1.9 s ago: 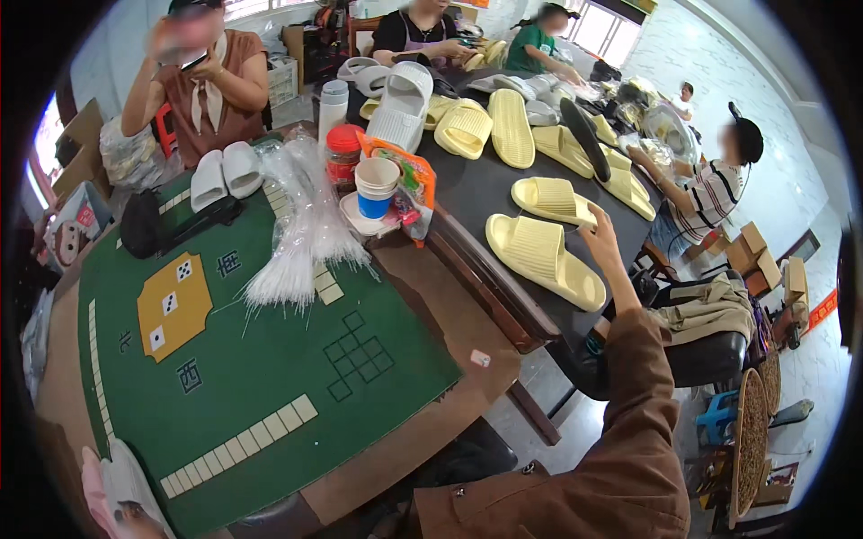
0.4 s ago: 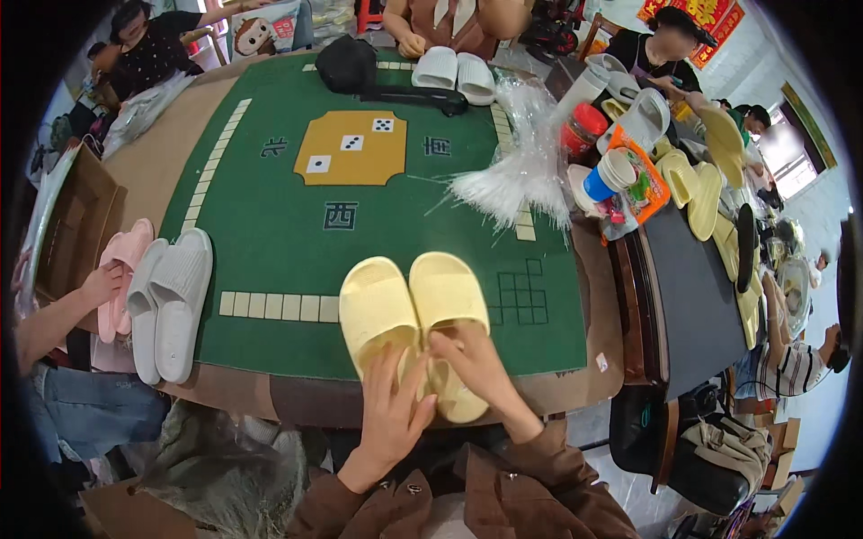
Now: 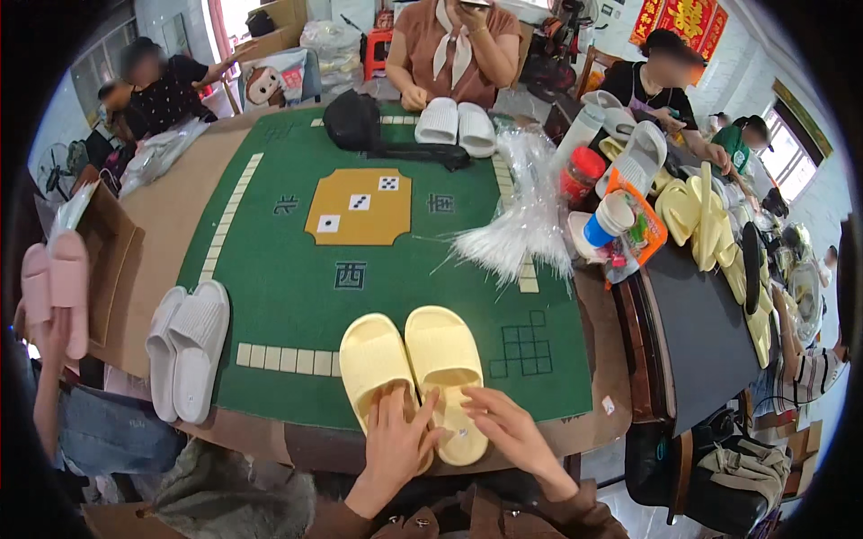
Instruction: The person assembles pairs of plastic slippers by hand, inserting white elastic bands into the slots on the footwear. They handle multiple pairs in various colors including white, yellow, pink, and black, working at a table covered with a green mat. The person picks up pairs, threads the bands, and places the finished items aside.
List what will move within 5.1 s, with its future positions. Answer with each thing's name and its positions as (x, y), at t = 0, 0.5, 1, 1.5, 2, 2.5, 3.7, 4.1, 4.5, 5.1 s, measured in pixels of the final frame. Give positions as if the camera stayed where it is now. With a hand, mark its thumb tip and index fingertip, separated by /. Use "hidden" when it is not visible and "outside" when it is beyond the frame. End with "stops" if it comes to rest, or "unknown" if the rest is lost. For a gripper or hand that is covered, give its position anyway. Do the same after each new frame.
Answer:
yellow slipper: (378, 373) (379, 375) (380, 373) (310, 366) (231, 355) (314, 357) (268, 342) stops
yellow slipper: (446, 380) (449, 382) (449, 380) (379, 372) (290, 367) (283, 371) (291, 368) stops
yellow slipper: hidden hidden hidden hidden hidden hidden hidden (685, 222) (685, 222) (727, 326)
yellow slipper: hidden hidden hidden hidden hidden hidden (689, 224) (689, 224) (683, 216) (726, 265)
left hand: (439, 433)/(435, 393) (438, 429)/(434, 395) (439, 429)/(434, 395) (359, 408)/(352, 380) (262, 399)/(259, 376) (277, 411)/(279, 390) (396, 422)/(405, 407) (468, 438)/(480, 421) (455, 434)/(462, 415) (456, 438)/(468, 422)
right hand: (478, 420)/(467, 391) (539, 434)/(526, 419) (551, 447)/(536, 436) (574, 483)/(568, 486) (556, 474)/(543, 482) (552, 485)/(529, 493) (611, 483)/(586, 478) (714, 337)/(707, 331) (692, 264)/(699, 207) (715, 298)/(737, 279)

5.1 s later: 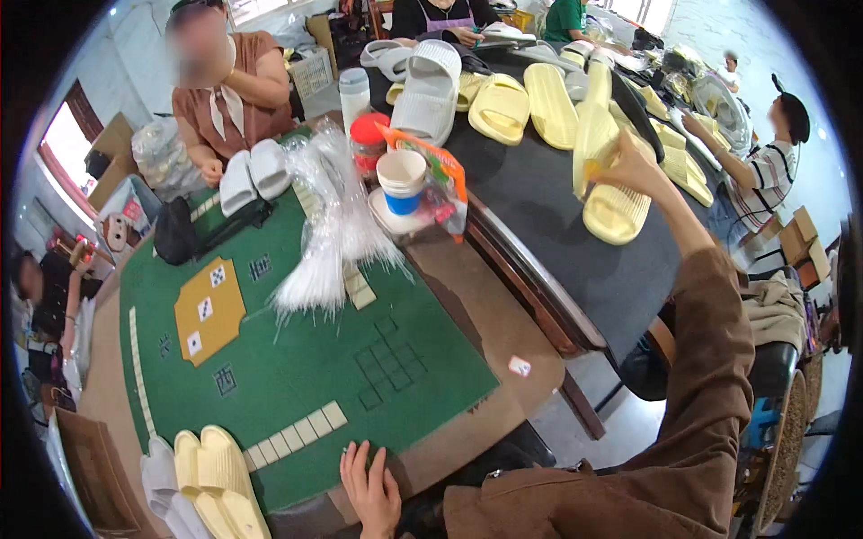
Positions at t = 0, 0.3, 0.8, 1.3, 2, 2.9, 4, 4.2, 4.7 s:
yellow slipper: (618, 205) (525, 407) (295, 469) (306, 444) (285, 434) hidden (153, 446) stops
yellow slipper: (593, 128) (566, 249) (338, 391) (370, 373) (343, 424) hidden (172, 450) stops
black slipper: hidden hidden hidden hidden hidden hidden (604, 234) (574, 264) (575, 259)
black slipper: hidden hidden hidden hidden hidden hidden (618, 159) (622, 168) (628, 226)
left hand: (381, 471)/(381, 454) (385, 485)/(388, 467) (317, 497)/(267, 481) (306, 457)/(287, 421) (345, 457)/(322, 430) (196, 460)/(199, 459) (277, 479)/(270, 460) (290, 486)/(286, 466) (293, 490)/(288, 471)
right hand: (595, 173)/(614, 135) (573, 307)/(560, 271) (344, 428)/(336, 417) (405, 373)/(374, 337) (551, 286)/(543, 274) (576, 186)/(575, 177) (665, 276)/(663, 265) (622, 347)/(617, 343) (642, 214)/(658, 203)

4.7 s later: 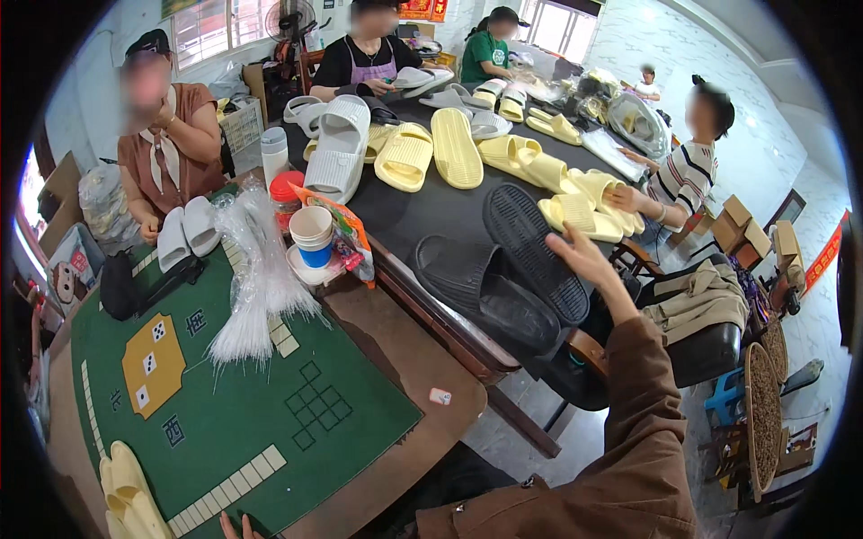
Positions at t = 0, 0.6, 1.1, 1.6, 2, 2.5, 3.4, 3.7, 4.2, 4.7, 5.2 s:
black slipper: (485, 292) (485, 292) (485, 292) (479, 272) (392, 436) (230, 483) (202, 491) (219, 479) (236, 505) (242, 527) (247, 515)
black slipper: (535, 252) (550, 211) (527, 262) (502, 238) (406, 369) (297, 462) (269, 476) (264, 454) (281, 493) (287, 505) (297, 491)
yellow slipper: (580, 218) (580, 218) (580, 218) (580, 218) (580, 218) (580, 218) (491, 238) (541, 230) (387, 453) (348, 439) (348, 439)
yellow slipper: hidden hidden (582, 210) (582, 210) (582, 210) (582, 210) (530, 216) (571, 206) (349, 402) (324, 445) (334, 438)
left hand: (251, 533)/(244, 515) (255, 530)/(245, 513) (426, 447)/(434, 424) (363, 504)/(359, 485) outside/(211, 533) (299, 518)/(269, 493) (257, 501)/(238, 494) (254, 467)/(235, 454) (273, 504)/(260, 494) (292, 517)/(273, 507) (308, 503)/(285, 496)
right hand: (546, 238)/(565, 226) (567, 254)/(568, 217) (536, 263)/(542, 231) (511, 263)/(522, 240) (411, 409)/(428, 398) (352, 435)/(340, 418) (507, 218)/(504, 204) (558, 214)/(561, 204) (399, 422)/(389, 404) (339, 389)/(329, 383) (280, 372)/(273, 369)

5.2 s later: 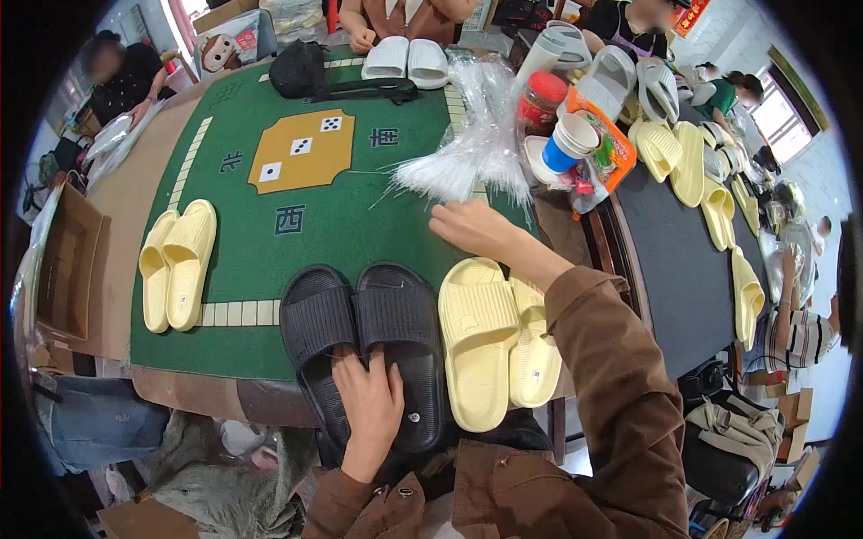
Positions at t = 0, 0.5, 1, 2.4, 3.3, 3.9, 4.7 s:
black slipper: (321, 344) (331, 339) (334, 365) (332, 333) (324, 339) (329, 325) (324, 329)
black slipper: (402, 350) (410, 349) (408, 361) (413, 328) (411, 353) stops
thin white plastic band: (434, 205) (426, 304) (414, 481) hidden (370, 284) (351, 259) (363, 257)
left hand: (390, 367)/(373, 347) (390, 369)/(385, 345) (377, 493)/(395, 480) (389, 358)/(366, 343) (394, 353)/(368, 348) (387, 351)/(363, 349) (388, 360)/(355, 335)
right hand: (449, 231)/(444, 225) outside (456, 477)/(437, 477) (388, 354)/(398, 356) (398, 319)/(390, 305) (364, 272)/(361, 268) (381, 234)/(374, 233)

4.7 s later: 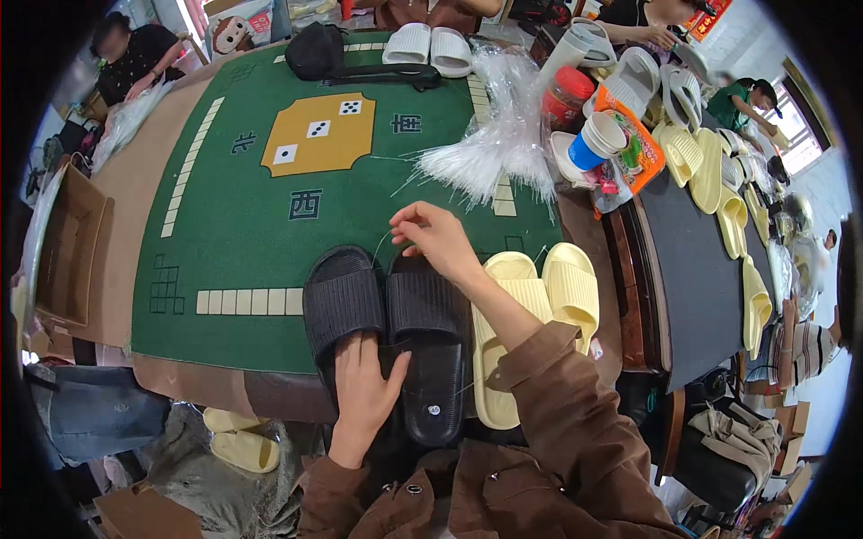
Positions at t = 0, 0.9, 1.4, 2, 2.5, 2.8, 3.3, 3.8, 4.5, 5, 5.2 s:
black slipper: (345, 326) (358, 323) (145, 284) (177, 294) stops
black slipper: (430, 348) (428, 339) (178, 288) (209, 288) stops
yellow slipper: (508, 334) (508, 334) (508, 334) (506, 326) (405, 327) (402, 321) (330, 312) (165, 273) (163, 290) stops
yellow slipper: (572, 296) (572, 296) (572, 296) (567, 326) (491, 335) (476, 336) (402, 320) (203, 264) (196, 272) stops
white slipper: hidden hidden hidden (727, 224) (727, 224) (727, 224) (685, 205) (638, 302) (389, 339) (347, 330) (338, 352)
white slipper: hidden hidden hidden (740, 215) (740, 215) (740, 215) (709, 198) (685, 295) (496, 337) (501, 331) (507, 344)
thin white plastic band: hidden hidden hidden hidden hidden hidden hidden hidden (628, 369) (624, 350) (622, 343)
left hand: (403, 357)/(369, 329) (418, 389)/(407, 352) (160, 303)/(158, 284) (512, 394)/(524, 351) (432, 379)/(428, 333) (434, 393)/(441, 344) (370, 368)/(363, 330) (180, 292)/(181, 268) (421, 364)/(382, 308) (302, 353)/(289, 286) (301, 345)/(322, 294)
right hand: (401, 225)/(394, 224) (663, 274)/(660, 263) (606, 342)/(614, 317) (575, 326)/(593, 294) (490, 344)/(518, 299) (704, 312)/(725, 286) (706, 215)/(713, 210) (674, 333)/(686, 320) (506, 348)/(561, 303) (532, 331)/(574, 279) (527, 342)/(533, 274)

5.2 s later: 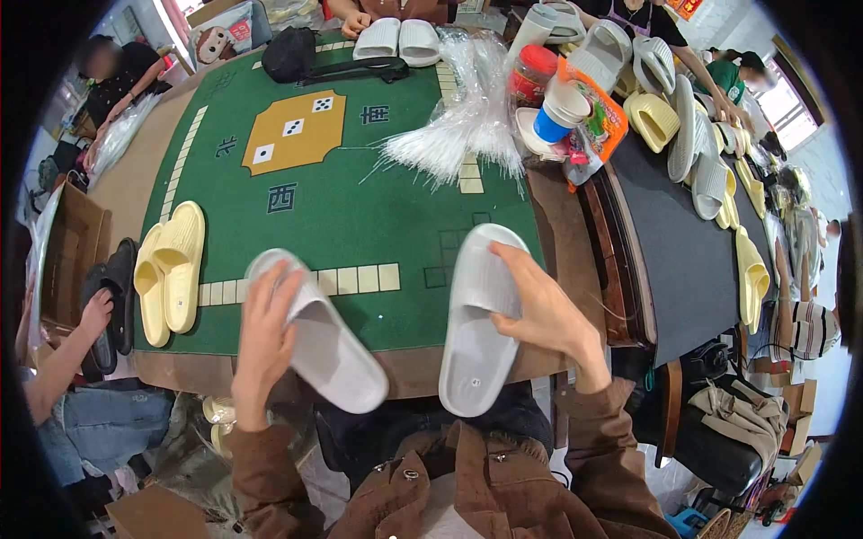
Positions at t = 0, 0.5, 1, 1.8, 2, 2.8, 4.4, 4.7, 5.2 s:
white slipper: (316, 330) (389, 324) (382, 321) (382, 321) (382, 321) (377, 315) (387, 314) stops
white slipper: (481, 318) (461, 322) (458, 317) (458, 317) (458, 317) (457, 308) (463, 317) stops
thin white plastic band: (600, 313) (583, 294) (426, 347) (383, 432) (451, 427) (429, 328) (382, 205) (368, 216) (381, 224)
left hand: (281, 325)/(298, 275) (384, 322)/(387, 275) (428, 389)/(427, 363) (353, 365)/(340, 346) (379, 378)/(370, 366) (423, 335)/(398, 302) (449, 327)/(411, 318) (447, 324)/(412, 315) (375, 249)/(367, 224)
right hand: (499, 314)/(501, 245) (477, 306)/(469, 240) (445, 386)/(436, 326) (472, 442)/(446, 426) (440, 480)/(412, 473) (447, 354)/(434, 334) (379, 240)/(385, 228) (372, 238)/(376, 231) (394, 217)/(390, 211)

